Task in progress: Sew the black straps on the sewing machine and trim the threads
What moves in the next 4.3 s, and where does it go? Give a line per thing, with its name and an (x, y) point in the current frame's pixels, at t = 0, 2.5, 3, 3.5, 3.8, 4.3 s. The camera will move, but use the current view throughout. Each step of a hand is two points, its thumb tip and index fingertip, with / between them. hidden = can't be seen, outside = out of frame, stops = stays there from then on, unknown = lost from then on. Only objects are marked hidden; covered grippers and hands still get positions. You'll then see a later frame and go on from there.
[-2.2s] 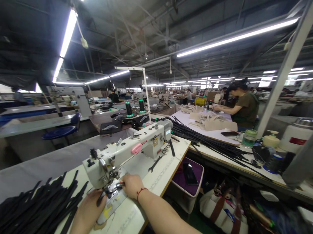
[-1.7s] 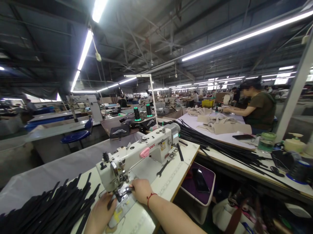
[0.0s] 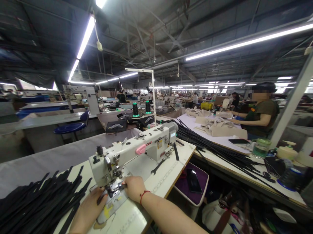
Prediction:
black strap: (108, 191) (122, 188) (122, 188) (110, 190) (110, 191) (112, 190)
right hand: (127, 186)/(126, 186) (124, 191)/(127, 189) (124, 192)/(127, 190) (128, 186)/(128, 186) (127, 183)/(126, 184) (126, 190)/(119, 194)

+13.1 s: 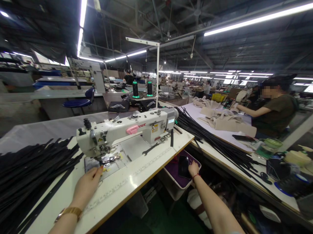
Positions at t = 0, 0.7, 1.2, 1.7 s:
pink thread snips: hidden (192, 167) (195, 163) (151, 160)
right hand: (188, 162)/(191, 161) (193, 166)/(194, 168) (193, 162)/(193, 164) (157, 157)/(157, 159)

